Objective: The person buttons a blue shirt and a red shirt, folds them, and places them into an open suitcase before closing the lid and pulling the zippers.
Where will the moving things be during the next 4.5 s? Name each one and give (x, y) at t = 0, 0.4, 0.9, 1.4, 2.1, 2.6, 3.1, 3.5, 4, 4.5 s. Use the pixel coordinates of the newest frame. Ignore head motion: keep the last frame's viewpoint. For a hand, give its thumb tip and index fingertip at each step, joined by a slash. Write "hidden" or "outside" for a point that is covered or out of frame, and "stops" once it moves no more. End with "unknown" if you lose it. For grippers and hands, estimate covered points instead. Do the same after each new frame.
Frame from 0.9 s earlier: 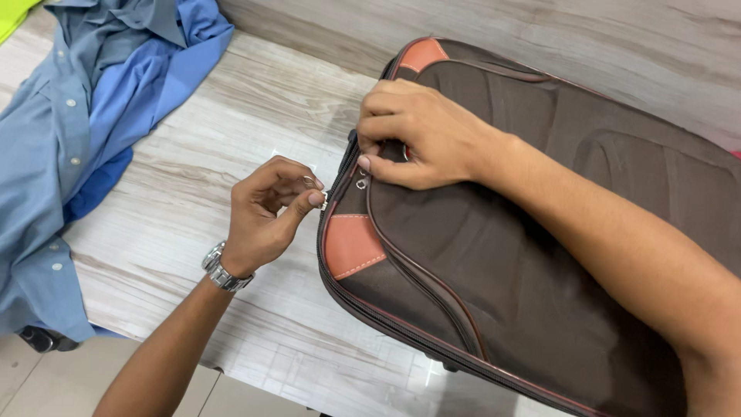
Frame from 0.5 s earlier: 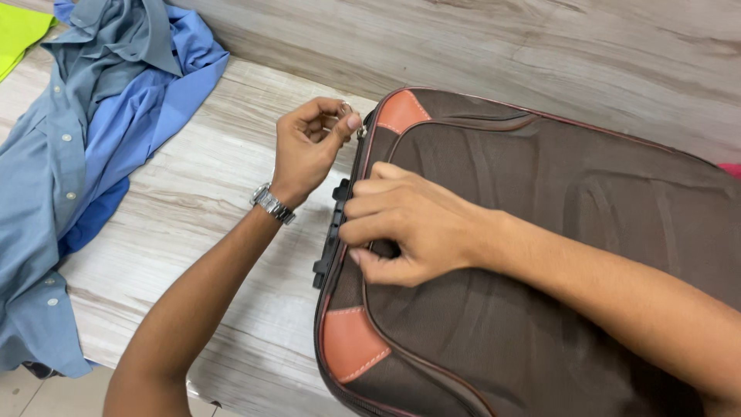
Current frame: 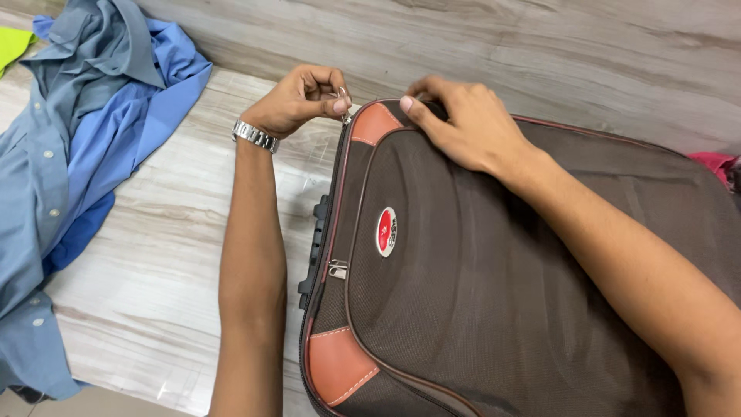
brown suitcase with orange corners: (538, 278) (524, 282) (525, 289) (526, 293) (539, 316) (505, 249) (499, 259) (550, 265) (625, 287) (620, 273)
left hand: (344, 106)/(342, 103) (375, 101)/(374, 96) (394, 95)/(404, 98) (398, 91)/(411, 95) (458, 197)/(466, 140) (547, 109)/(510, 72) (560, 133)/(519, 98) (598, 188)/(612, 120) outside/(621, 345) (598, 358)/(595, 302)
right hand: (401, 105)/(408, 92) (398, 121)/(412, 88) (401, 124)/(415, 84) (400, 120)/(419, 94) (625, 149)/(619, 148) (697, 152)/(682, 158) (704, 156)/(678, 158) (714, 192)/(725, 158) outside/(707, 361) (613, 397)/(711, 334)

